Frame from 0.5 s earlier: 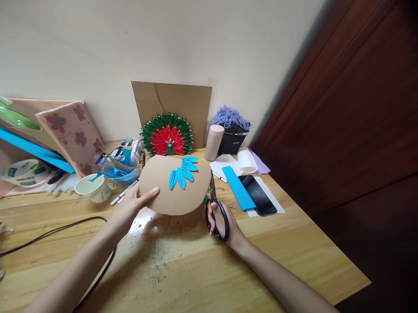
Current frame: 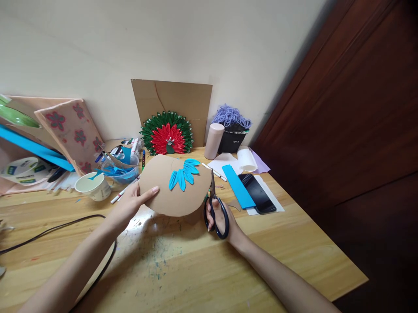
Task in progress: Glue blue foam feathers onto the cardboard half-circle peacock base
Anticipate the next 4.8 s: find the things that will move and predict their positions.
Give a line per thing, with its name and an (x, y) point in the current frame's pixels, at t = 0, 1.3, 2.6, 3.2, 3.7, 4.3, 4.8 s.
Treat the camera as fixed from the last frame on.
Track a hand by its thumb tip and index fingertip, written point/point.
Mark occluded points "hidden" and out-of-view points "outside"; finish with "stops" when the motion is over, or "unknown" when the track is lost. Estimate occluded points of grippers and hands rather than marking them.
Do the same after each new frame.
cardboard half-circle base with blue feathers: (175, 184) (187, 175) (185, 199) (166, 171) (162, 175) (176, 178) (188, 183)
black scissors: (214, 203) (220, 199) (226, 190) (237, 184) (236, 185) (228, 189) (223, 190)
left hand: (160, 186)/(160, 176) (167, 191)/(172, 190) (157, 184)/(168, 188) (143, 180)/(143, 177) (144, 192)/(143, 179) (147, 188)/(148, 178) (164, 193)/(166, 188)
right hand: (213, 199)/(207, 212) (207, 198)/(208, 205) (216, 192)/(218, 192) (227, 183)/(227, 182) (226, 185)/(226, 184) (218, 188)/(216, 188) (213, 192)/(216, 194)

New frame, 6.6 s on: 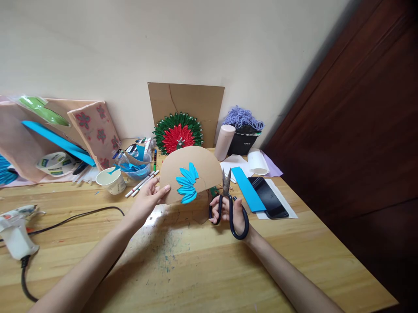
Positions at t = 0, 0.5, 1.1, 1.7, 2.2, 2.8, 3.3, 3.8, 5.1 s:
left hand: (174, 185)/(173, 174) (175, 186)/(175, 176) (168, 181)/(171, 178) (171, 182)/(174, 182) (177, 188)/(175, 192) (177, 188)/(174, 192) (178, 188)/(175, 192) (177, 188)/(175, 190) (179, 190)/(178, 189)

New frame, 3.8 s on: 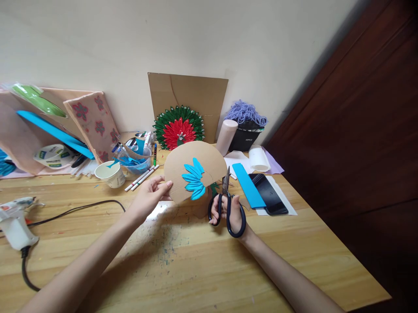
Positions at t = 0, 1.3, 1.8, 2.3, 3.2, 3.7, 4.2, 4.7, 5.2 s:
cardboard half-circle base with blue feathers: (195, 170) (197, 171) (191, 170) (187, 163) (190, 173) (185, 172) (182, 169) (179, 173) (180, 180)
left hand: (177, 183)/(175, 185) (179, 184)/(178, 184) (170, 178)/(171, 176) (164, 170)/(164, 168) (169, 177)/(165, 182) (165, 174)/(163, 176) (161, 173)/(161, 175) (159, 174)/(158, 178) (157, 177)/(158, 182)

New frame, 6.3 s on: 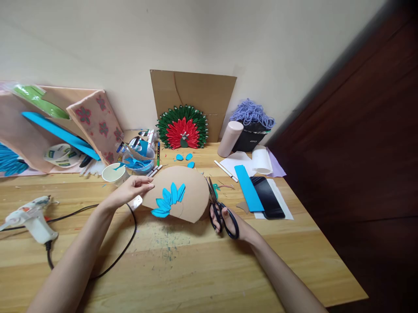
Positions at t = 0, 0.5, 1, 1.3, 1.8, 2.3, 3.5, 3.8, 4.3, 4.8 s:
cardboard half-circle base with blue feathers: (176, 194) (195, 185) (202, 178) (199, 178) (197, 181) (190, 181) (186, 182) (185, 186) (180, 189) (181, 162)
black scissors: (217, 207) (238, 193) (242, 192) (240, 192) (238, 195) (226, 203) (226, 202) (223, 203) (222, 205) (239, 189)
left hand: (156, 187)/(153, 190) (169, 181)/(172, 187) (178, 189)/(183, 192) (173, 185)/(177, 188) (173, 185)/(174, 191) (167, 181)/(165, 188) (164, 180)/(162, 185) (163, 181)/(161, 186) (159, 180)/(157, 185) (160, 178)/(159, 177)
right hand: (227, 207)/(212, 217) (222, 195)/(224, 196) (226, 191)/(229, 194) (226, 191)/(226, 194) (226, 192)/(224, 199) (231, 198)/(213, 211) (216, 204)/(219, 210) (216, 205)/(216, 212) (213, 209)/(217, 214) (231, 191)/(234, 195)

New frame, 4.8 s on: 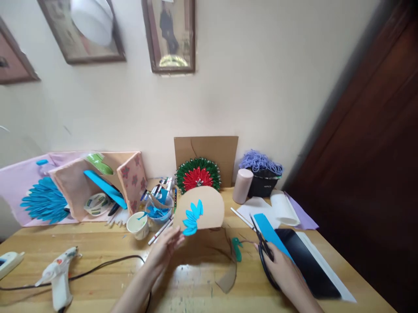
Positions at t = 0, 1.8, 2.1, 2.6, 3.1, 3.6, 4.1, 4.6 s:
cardboard half-circle base with blue feathers: (199, 210) (202, 185) (203, 180) (210, 197) (205, 235) (186, 263) (177, 262) (202, 271)
black scissors: (263, 244) (252, 246) stops
curved cardboard scrap: (228, 279) (228, 279) (228, 279) (228, 279) (228, 279) (228, 275) (220, 247) (200, 227)
left hand: (180, 227)/(179, 227) (189, 200)/(186, 189) (183, 191)/(180, 184) (212, 216)/(211, 213) (176, 263)/(179, 247) (164, 266)/(164, 252) (157, 264)/(156, 253) (179, 267)/(179, 256)
right hand: (257, 247)/(261, 253) (215, 188)/(215, 186) (216, 190)/(219, 191) (221, 225)/(219, 217) (229, 249)/(230, 246) (234, 284)/(229, 270) (226, 250)/(225, 245) (208, 223)/(206, 219)

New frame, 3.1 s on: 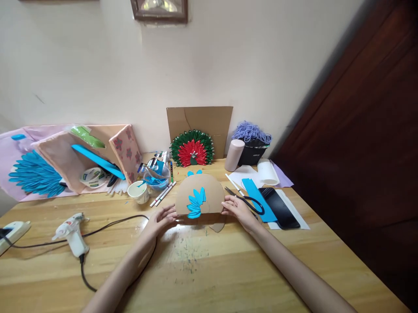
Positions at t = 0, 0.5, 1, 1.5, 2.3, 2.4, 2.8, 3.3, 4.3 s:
cardboard half-circle base with blue feathers: (201, 195) (185, 217) (177, 217) (198, 222) stops
curved cardboard scrap: (218, 226) (220, 223) (214, 204) (196, 191) (194, 190) (194, 190) (194, 190) (194, 190) hidden
blue foam feather: (190, 173) (190, 173) (190, 173) (190, 173) (190, 173) (189, 175) (191, 166) (192, 167) (178, 183)
left hand: (176, 216)/(178, 206) (166, 220)/(165, 212) (160, 219)/(158, 213) (180, 220)/(178, 214) (187, 191)/(188, 190) (186, 190)/(187, 190) (180, 192)/(183, 191) (172, 184)/(177, 182) (181, 182)/(180, 187)
right hand: (221, 203)/(222, 202) (224, 227)/(220, 219) (218, 207)/(217, 203) (202, 188)/(201, 185) (191, 173)/(191, 173) (190, 175)/(191, 174) (193, 172)/(191, 169) (195, 167)/(194, 167) (181, 184)/(183, 185)

